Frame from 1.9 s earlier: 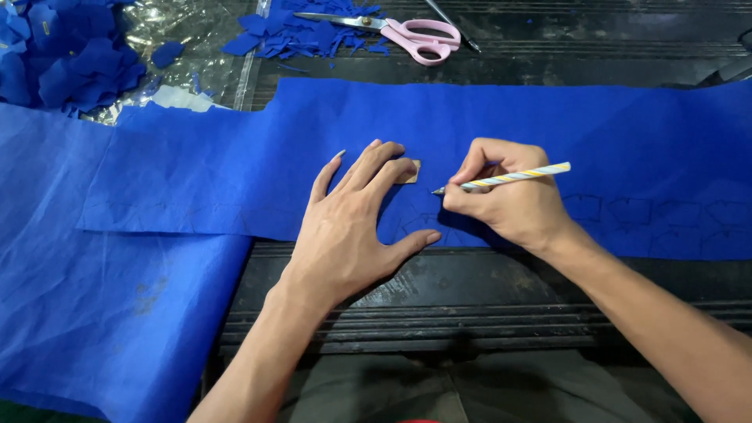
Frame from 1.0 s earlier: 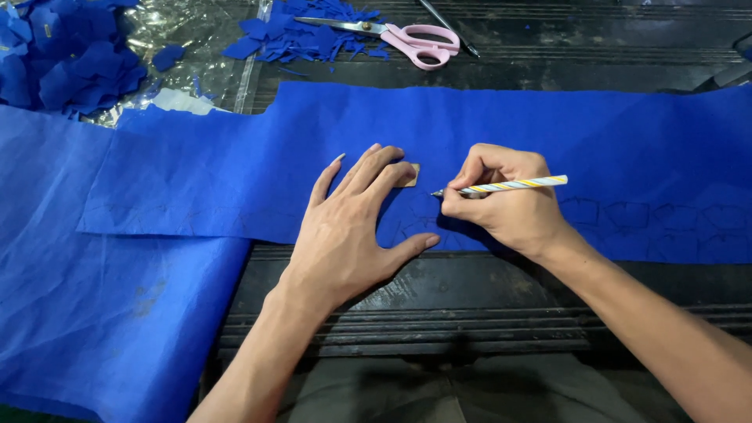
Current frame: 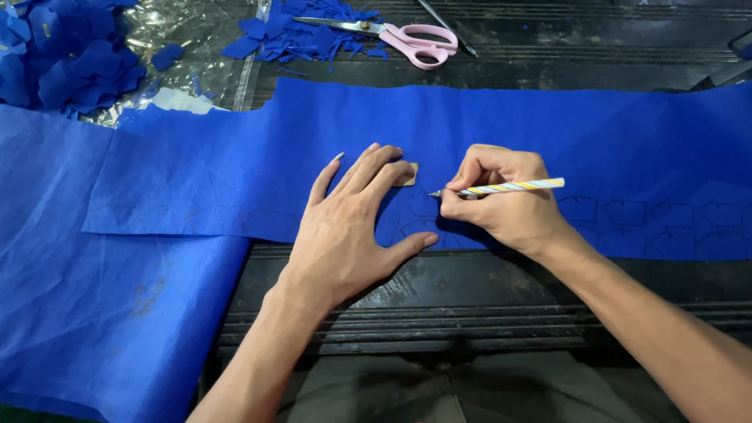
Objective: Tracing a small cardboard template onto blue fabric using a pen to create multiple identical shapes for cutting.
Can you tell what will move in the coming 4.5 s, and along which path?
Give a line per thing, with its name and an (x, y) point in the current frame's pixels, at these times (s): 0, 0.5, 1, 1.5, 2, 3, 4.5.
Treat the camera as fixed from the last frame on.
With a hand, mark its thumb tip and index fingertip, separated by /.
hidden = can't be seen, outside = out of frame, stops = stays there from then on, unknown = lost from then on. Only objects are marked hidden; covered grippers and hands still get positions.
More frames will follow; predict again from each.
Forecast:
yellow and white striped pen: (498, 188) (497, 188) (498, 189) (515, 163) (495, 168) (501, 162) (506, 165)
right hand: (446, 193)/(463, 197) (447, 190)/(463, 197) (446, 192)/(464, 197) (456, 183)/(477, 177) (444, 192)/(459, 187) (452, 191)/(469, 187) (457, 192)/(469, 190)

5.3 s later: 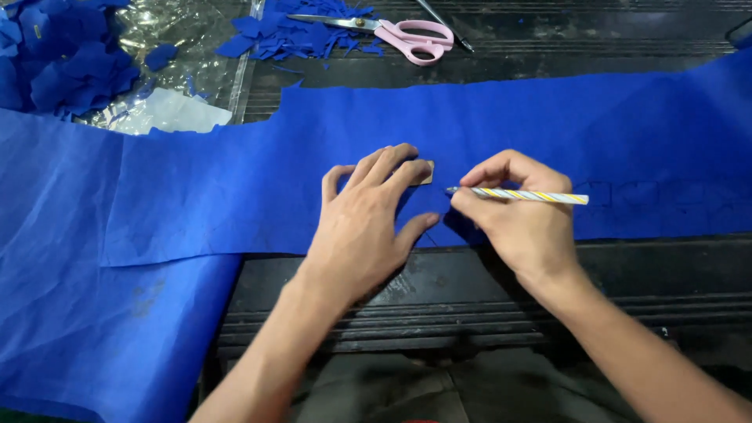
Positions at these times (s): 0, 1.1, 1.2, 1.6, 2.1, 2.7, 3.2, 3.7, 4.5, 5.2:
yellow and white striped pen: (518, 195) (501, 208) (502, 208) (500, 206) (498, 206) (486, 215) (483, 220) (484, 220) (538, 195) (492, 181)
left hand: (437, 217)/(432, 173) (428, 226)/(423, 169) (428, 226)/(421, 169) (429, 227)/(420, 168) (428, 227)/(419, 167) (422, 223)/(420, 170) (421, 219)/(420, 169) (421, 221)/(422, 170) (430, 228)/(420, 168) (430, 232)/(425, 168)
right hand: (459, 189)/(464, 185) (444, 196)/(458, 204) (444, 197)/(459, 205) (449, 188)/(460, 201) (447, 187)/(464, 204) (437, 193)/(450, 211) (431, 198)/(447, 214) (432, 199)/(449, 215) (485, 170)/(497, 175) (437, 201)/(457, 196)

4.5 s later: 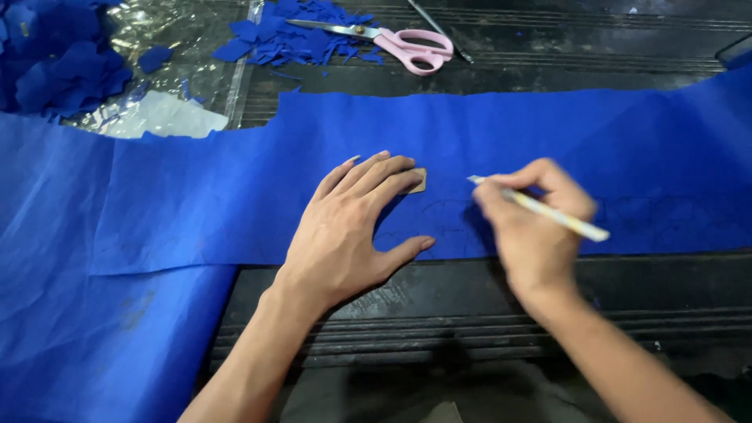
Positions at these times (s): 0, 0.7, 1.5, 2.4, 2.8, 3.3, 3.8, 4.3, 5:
yellow and white striped pen: (539, 208) (494, 193) (495, 196) (498, 190) (549, 169) (536, 226) (522, 246) stops
right hand: (486, 182)/(499, 187) (438, 212)/(458, 208) (442, 218)/(470, 213) (445, 218)/(470, 216) (480, 169)/(504, 173) (469, 213)/(487, 219) (460, 227)/(476, 236) (461, 226)/(477, 241) (461, 224)/(479, 241)

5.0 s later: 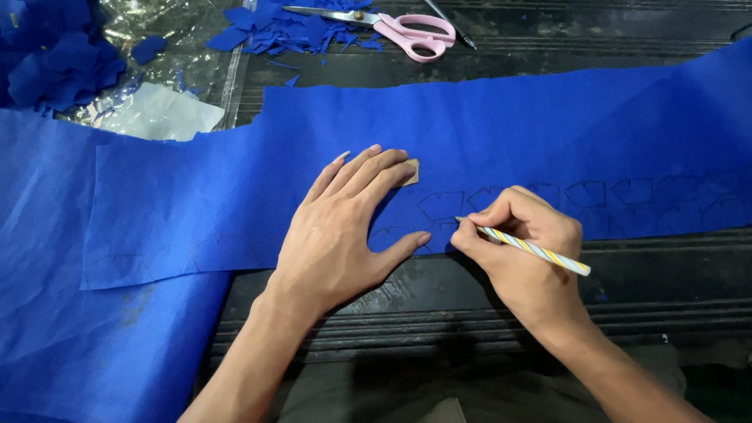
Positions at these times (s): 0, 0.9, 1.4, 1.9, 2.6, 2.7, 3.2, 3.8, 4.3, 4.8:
yellow and white striped pen: (523, 244) (525, 248) (525, 246) (531, 240) (528, 243) (526, 242) (545, 241) (523, 202) (505, 198) (507, 200)
right hand: (462, 217)/(481, 235) (472, 215)/(492, 238) (468, 218)/(492, 239) (465, 218)/(485, 227) (468, 219)/(490, 237) (465, 221)/(484, 237) (481, 216)/(501, 227) (457, 201)/(473, 203) (445, 220)/(468, 213) (446, 220)/(473, 216)

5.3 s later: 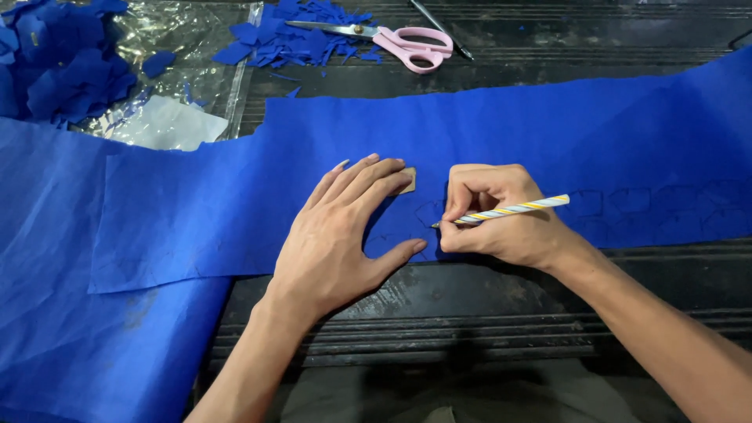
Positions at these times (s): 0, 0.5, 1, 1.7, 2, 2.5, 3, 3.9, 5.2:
yellow and white striped pen: (502, 211) (500, 211) (508, 206) (498, 212) (502, 212) (536, 183) (484, 188) stops
right hand: (443, 226)/(469, 224) (441, 225)/(468, 225) (447, 225)/(468, 216) (440, 229)/(465, 228) (445, 228)/(474, 229) (468, 195)/(478, 189) (433, 213)/(442, 205) (432, 217)/(448, 214) (434, 219)/(448, 213)

